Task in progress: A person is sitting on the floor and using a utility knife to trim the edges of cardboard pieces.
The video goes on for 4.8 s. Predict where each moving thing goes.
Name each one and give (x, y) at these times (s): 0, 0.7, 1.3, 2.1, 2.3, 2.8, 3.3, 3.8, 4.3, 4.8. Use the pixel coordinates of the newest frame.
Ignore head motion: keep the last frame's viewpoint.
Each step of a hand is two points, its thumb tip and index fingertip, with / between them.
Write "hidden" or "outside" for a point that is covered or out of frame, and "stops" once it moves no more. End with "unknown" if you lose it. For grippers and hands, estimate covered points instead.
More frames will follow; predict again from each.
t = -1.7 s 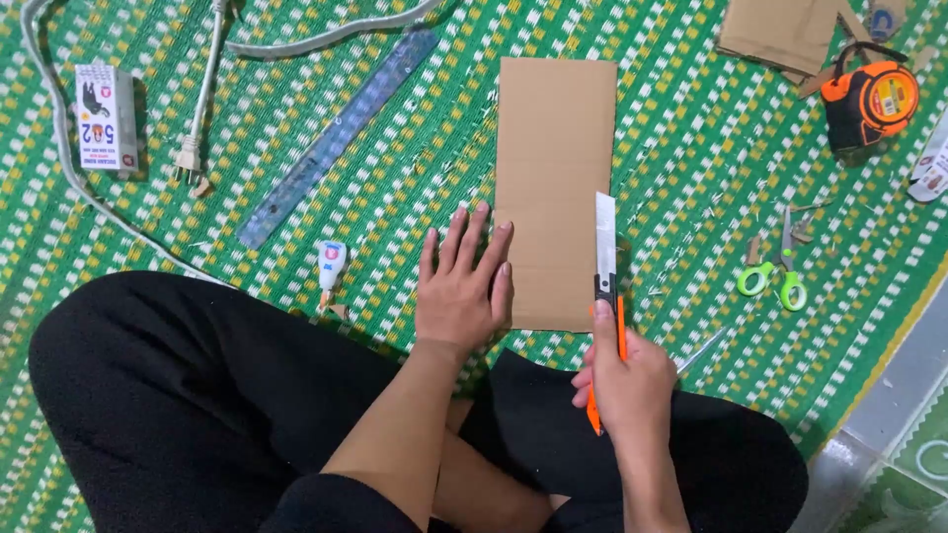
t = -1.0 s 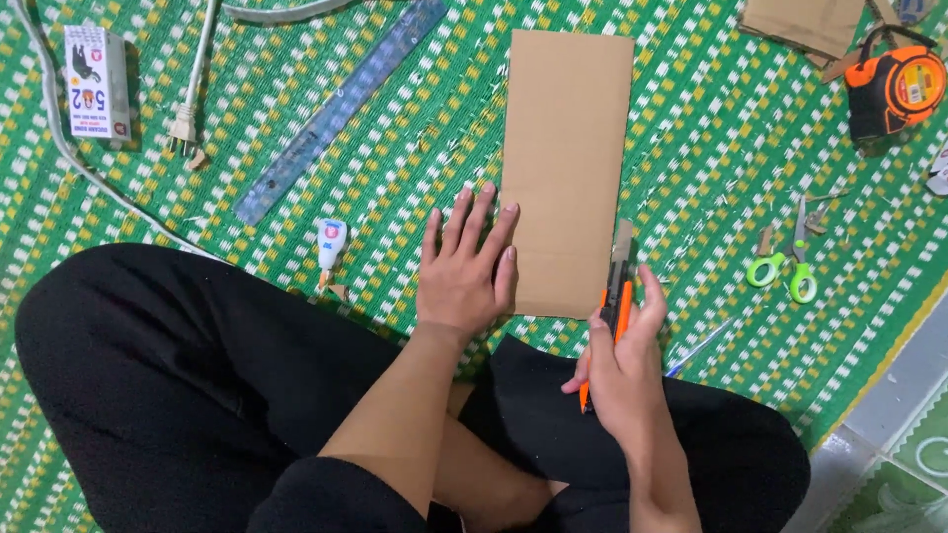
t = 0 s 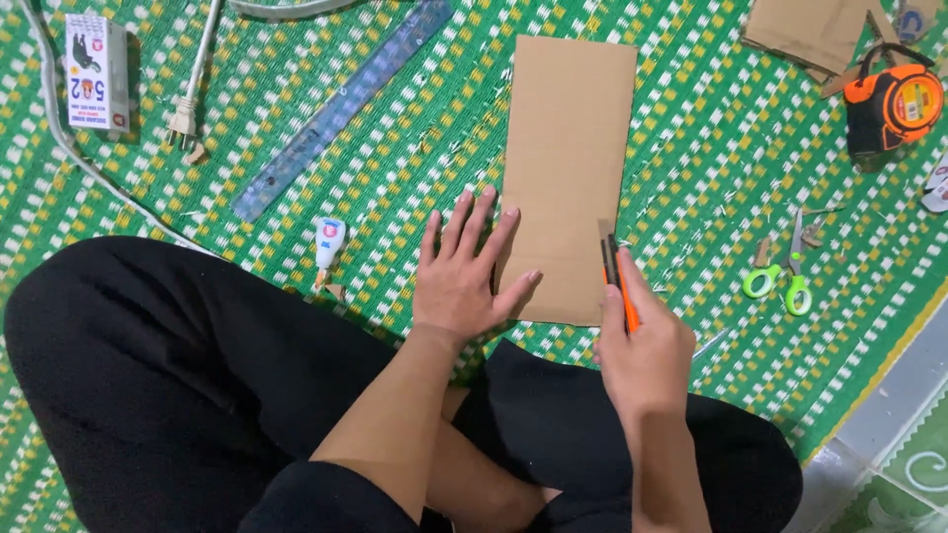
orange and black utility knife: (619, 287) (636, 249) (644, 230) (638, 215) stops
right hand: (612, 297)/(627, 252) (626, 259)/(625, 219) (645, 246)/(626, 224) (649, 225)/(627, 208) (649, 225)/(628, 206) (648, 222)/(630, 209) (656, 226)/(637, 210) (648, 224)/(631, 208) stops

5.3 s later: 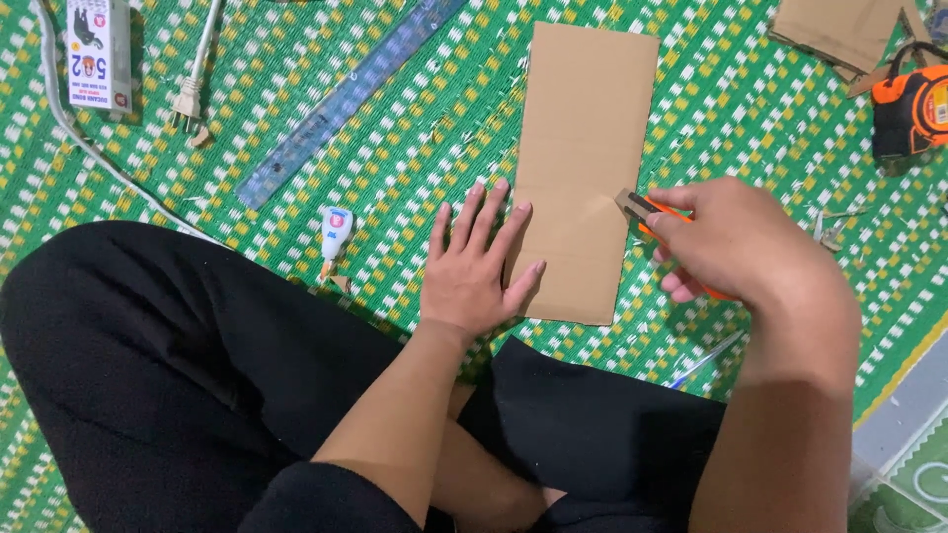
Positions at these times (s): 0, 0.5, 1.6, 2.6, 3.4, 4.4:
orange and black utility knife: (655, 216) (653, 216) (620, 256) (615, 298) (627, 227) (585, 211)
right hand: (665, 226)/(647, 207) (666, 229)/(643, 209) (615, 271)/(637, 222) (601, 325)/(636, 270) (627, 232)/(637, 224) (594, 211)/(590, 222)

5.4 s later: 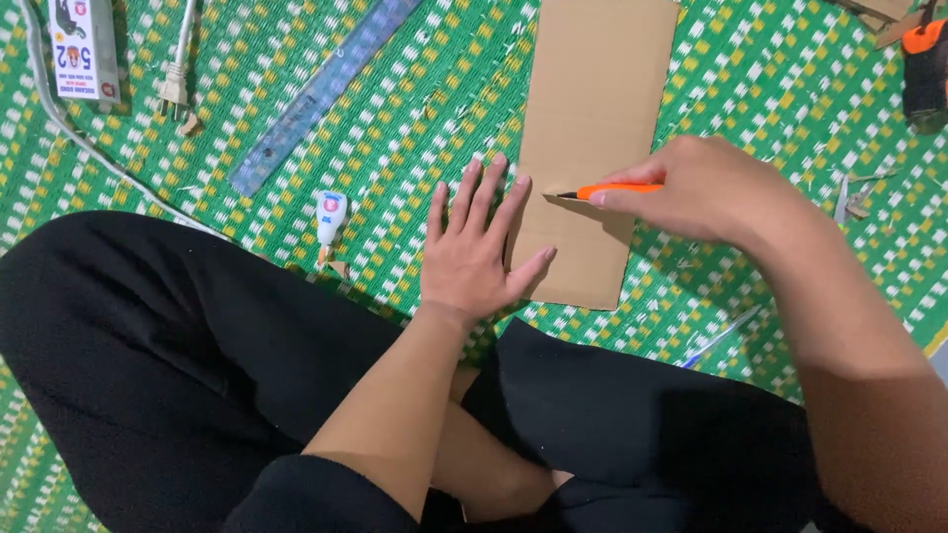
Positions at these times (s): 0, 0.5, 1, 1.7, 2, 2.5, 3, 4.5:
orange and black utility knife: (607, 191) (632, 194) (627, 190) (617, 189) (613, 188) (614, 189) (619, 191) (644, 195)
right hand: (602, 204)/(617, 198) (622, 206)/(643, 206) (621, 198)/(655, 189) (599, 202)/(645, 191) (598, 205)/(632, 196) (602, 202)/(632, 199) (607, 202)/(635, 204) (618, 208)/(654, 203)

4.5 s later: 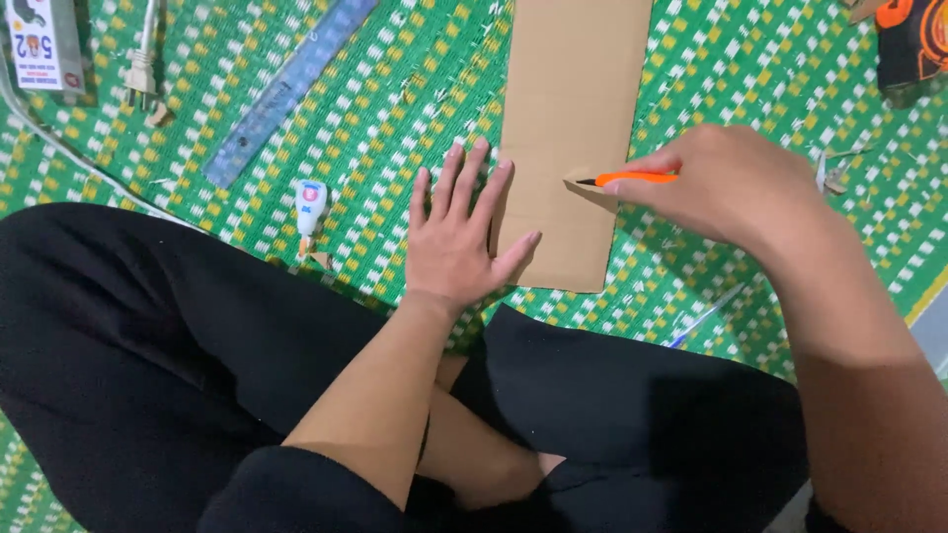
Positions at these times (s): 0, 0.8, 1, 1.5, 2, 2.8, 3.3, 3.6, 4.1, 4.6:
orange and black utility knife: (628, 178) (621, 177) (609, 172) (610, 174) (624, 179) (651, 176) (644, 171) (606, 165) (661, 160) (647, 175)
right hand: (602, 191)/(639, 186) (589, 197)/(647, 183) (598, 189)/(635, 181) (600, 190)/(632, 180) (608, 192)/(633, 179) (638, 190)/(655, 183) (633, 189)/(662, 180) (603, 178)/(637, 172) (646, 179)/(669, 172) (632, 187)/(650, 184)

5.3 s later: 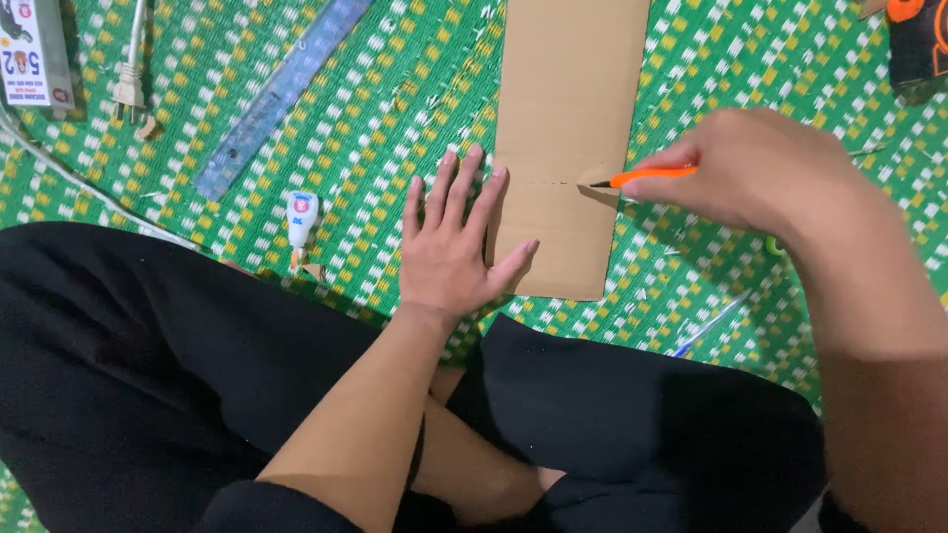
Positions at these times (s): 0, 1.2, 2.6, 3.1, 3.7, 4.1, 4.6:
orange and black utility knife: (643, 176) (651, 198) (674, 195) (671, 194) (655, 193) (646, 189) (664, 193)
left hand: (536, 237)/(501, 163) (538, 240)/(507, 166) (537, 242)/(519, 179) (537, 245)/(518, 181) stops
right hand: (637, 197)/(670, 184) (639, 209)/(659, 196) (658, 208)/(676, 203) (660, 209)/(674, 202) (645, 205)/(665, 196) (633, 205)/(654, 200) (651, 207)/(658, 201)

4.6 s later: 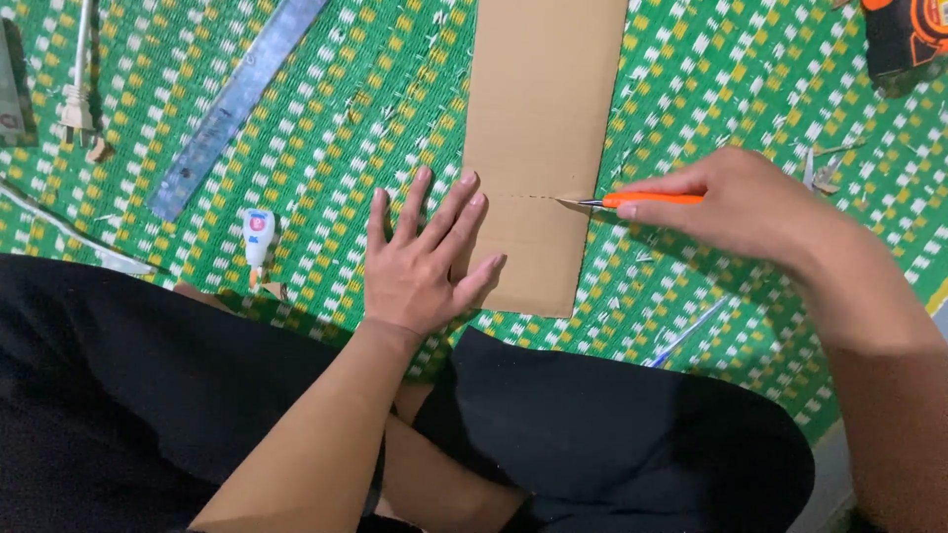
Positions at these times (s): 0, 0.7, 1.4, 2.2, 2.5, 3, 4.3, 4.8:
orange and black utility knife: (638, 198) (649, 198) (658, 204) (652, 199) (634, 195) (775, 297) (687, 281) (626, 278)
long rectangular cardboard piece: (536, 150) (536, 150) (536, 150) (536, 150) (536, 150) (536, 150) (536, 150) (561, 167)
left hand: (503, 254)/(483, 190) (502, 254)/(483, 189) (499, 252)/(479, 190) (501, 250)/(482, 186) (501, 250)/(482, 185) (496, 246)/(474, 177) (485, 347)/(480, 298) (498, 346)/(468, 265)
right hand: (623, 213)/(635, 206) (631, 212)/(650, 208) (645, 217)/(652, 214) (641, 213)/(662, 203) (623, 210)/(661, 198) (771, 312)/(754, 287) (711, 277)/(709, 254) (606, 288)/(638, 254)

